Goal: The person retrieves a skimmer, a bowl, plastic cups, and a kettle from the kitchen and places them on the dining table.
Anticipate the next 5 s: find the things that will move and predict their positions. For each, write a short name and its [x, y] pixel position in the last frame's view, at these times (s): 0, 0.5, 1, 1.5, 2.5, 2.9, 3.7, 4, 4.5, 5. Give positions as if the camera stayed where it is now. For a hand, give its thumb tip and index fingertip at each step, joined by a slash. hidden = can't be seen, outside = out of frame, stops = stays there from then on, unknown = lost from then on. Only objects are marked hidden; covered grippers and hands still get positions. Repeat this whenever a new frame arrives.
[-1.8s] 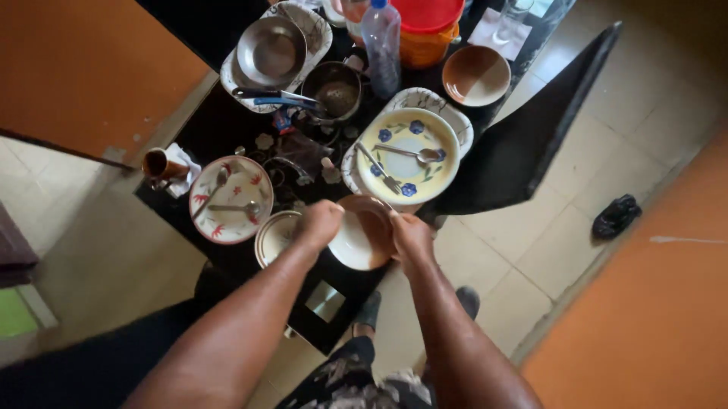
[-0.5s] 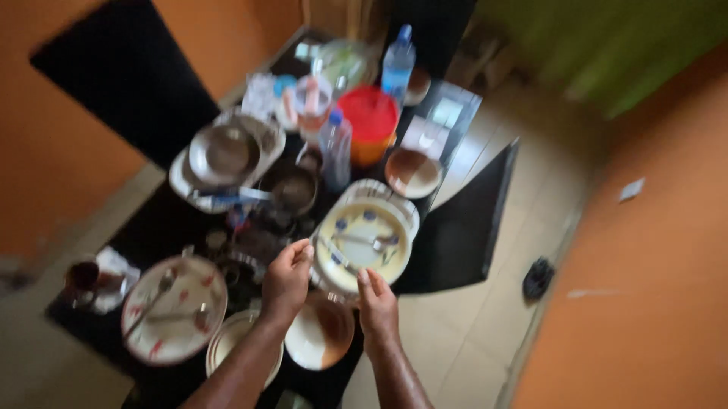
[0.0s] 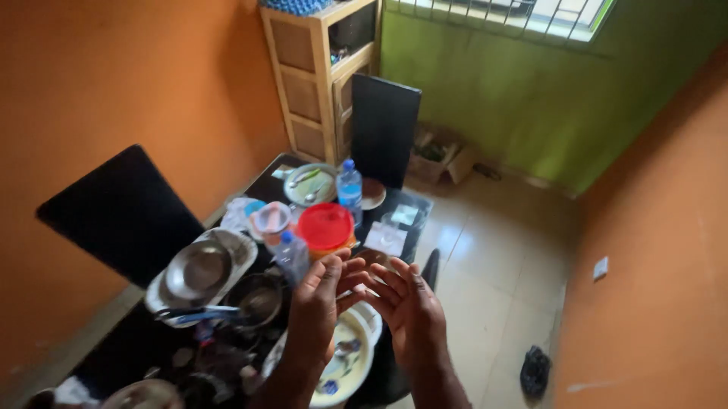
plastic sleeve of stacked cups: hidden hidden hidden hidden hidden hidden [433, 149] [426, 101] [423, 35] [413, 22]
left hand: [331, 261]/[348, 253] [474, 161]/[480, 162] [475, 77]/[482, 83] [449, 45]/[452, 52] [425, 90]/[427, 97] [424, 121]/[421, 126] [424, 136]/[424, 142] [433, 94]/[418, 93] [419, 23]/[407, 28] [401, 15]/[402, 23]
right hand: [417, 271]/[390, 262] [555, 166]/[518, 165] [521, 79]/[500, 87] [468, 46]/[457, 54] [442, 108]/[436, 116] [443, 133]/[440, 139] [435, 138]/[441, 144] [425, 112]/[427, 113] [424, 49]/[424, 47] [427, 11]/[419, 21]

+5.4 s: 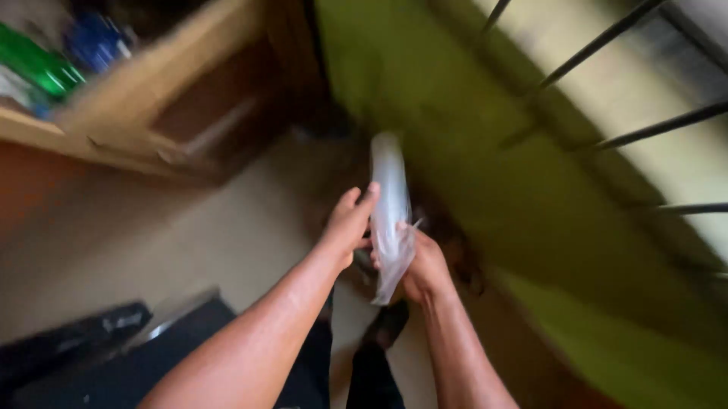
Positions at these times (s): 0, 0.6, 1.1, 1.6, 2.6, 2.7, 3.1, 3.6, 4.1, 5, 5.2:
plastic sleeve of stacked cups: [390, 207] [346, 212] [351, 116] [303, 143] outside outside outside hidden hidden hidden outside
left hand: [374, 187]/[360, 190] [345, 188]/[353, 195] [343, 91]/[351, 98] [290, 110]/[297, 107] outside outside outside unknown
right hand: [400, 223]/[381, 225] [428, 248]/[418, 255] [418, 207]/[431, 175] [394, 248]/[397, 246] outside outside outside unknown

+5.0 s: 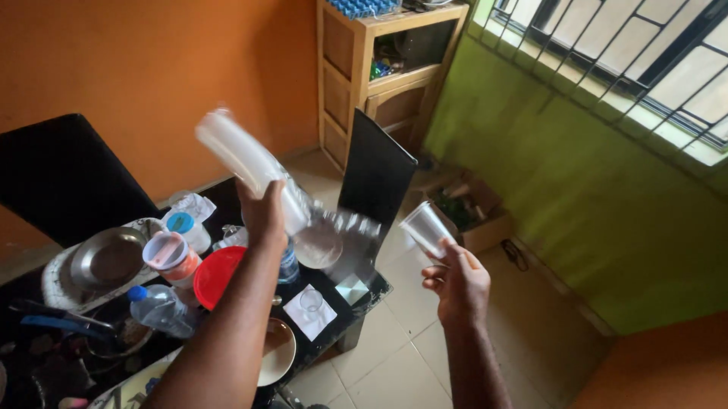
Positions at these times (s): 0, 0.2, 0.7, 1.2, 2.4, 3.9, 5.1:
plastic sleeve of stacked cups: [262, 176] [315, 220] [353, 245] [342, 249] [349, 393] [371, 376] outside
clear plastic cup: [427, 231] [397, 223] [383, 236] [368, 242] [331, 301] [339, 275] [339, 275]
left hand: [280, 180]/[243, 166] [308, 207]/[293, 192] [347, 241]/[357, 241] [335, 244]/[341, 249] [353, 366]/[358, 371] [368, 324]/[372, 321] outside
right hand: [450, 241]/[443, 245] [424, 232]/[417, 230] [400, 238]/[391, 242] [383, 233]/[384, 237] [331, 307]/[340, 290] outside outside

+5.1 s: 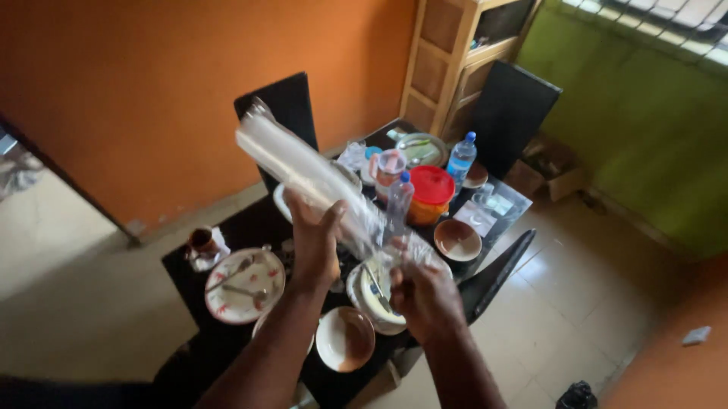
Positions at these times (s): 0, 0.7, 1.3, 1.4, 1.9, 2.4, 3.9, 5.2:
plastic sleeve of stacked cups: [316, 184] [291, 234] [284, 264] [288, 265] [271, 257] [235, 256] [221, 266] [190, 315]
left hand: [338, 208]/[291, 185] [307, 233]/[289, 236] [290, 255]/[276, 256] [293, 255]/[277, 257] [274, 249]/[261, 251] [234, 243]/[213, 246] [223, 248]/[202, 253] [171, 292]/[196, 290]
right hand: [404, 255]/[392, 243] [345, 277]/[357, 288] [353, 310]/[360, 294] [345, 308]/[359, 284] [312, 313]/[310, 300] [289, 315]/[291, 302] [263, 316]/[289, 303] [281, 347]/[305, 317]

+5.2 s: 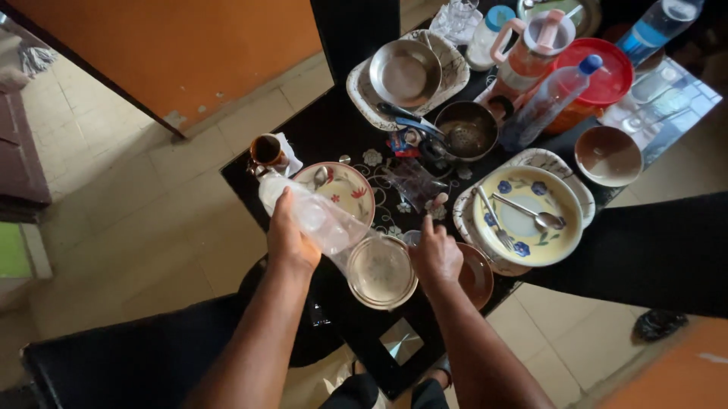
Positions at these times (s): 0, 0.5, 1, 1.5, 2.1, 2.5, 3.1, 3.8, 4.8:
plastic sleeve of stacked cups: [307, 216] [315, 215] [222, 237] outside outside [22, 104] [176, 45] [247, 107] outside
clear plastic cup: [413, 240] [428, 218] stops
clear plastic cup: hidden hidden hidden outside outside outside [266, 8] [319, 96] hidden
left hand: [284, 190]/[304, 186] [278, 191]/[299, 181] [240, 217]/[199, 200] outside outside outside/[46, 101] outside/[205, 42] [265, 89]/[261, 111] outside
right hand: [406, 248]/[430, 216] [436, 285]/[440, 275] [332, 342]/[350, 311] [111, 348]/[126, 290] outside [90, 4]/[100, 21] [277, 25]/[298, 45] [320, 118]/[344, 110] outside

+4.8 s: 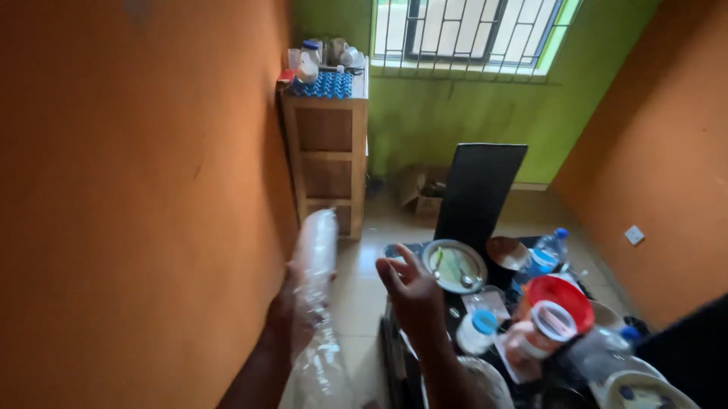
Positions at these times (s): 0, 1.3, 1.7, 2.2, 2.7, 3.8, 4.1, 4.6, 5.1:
plastic sleeve of stacked cups: [315, 273] [401, 118] [417, 142] [432, 114] hidden hidden hidden hidden hidden
left hand: [305, 267]/[320, 266] [378, 71]/[388, 81] [402, 81]/[408, 92] [416, 75]/[422, 88] [434, 27]/[453, 39] [519, 89]/[565, 115] [592, 135]/[657, 178] [679, 225]/outside outside
right hand: [382, 263]/[402, 250] [410, 104]/[406, 113] [426, 128]/[422, 133] [445, 104]/[445, 118] [485, 54]/[471, 59] [590, 156]/[590, 144] [687, 238]/[693, 215] outside outside

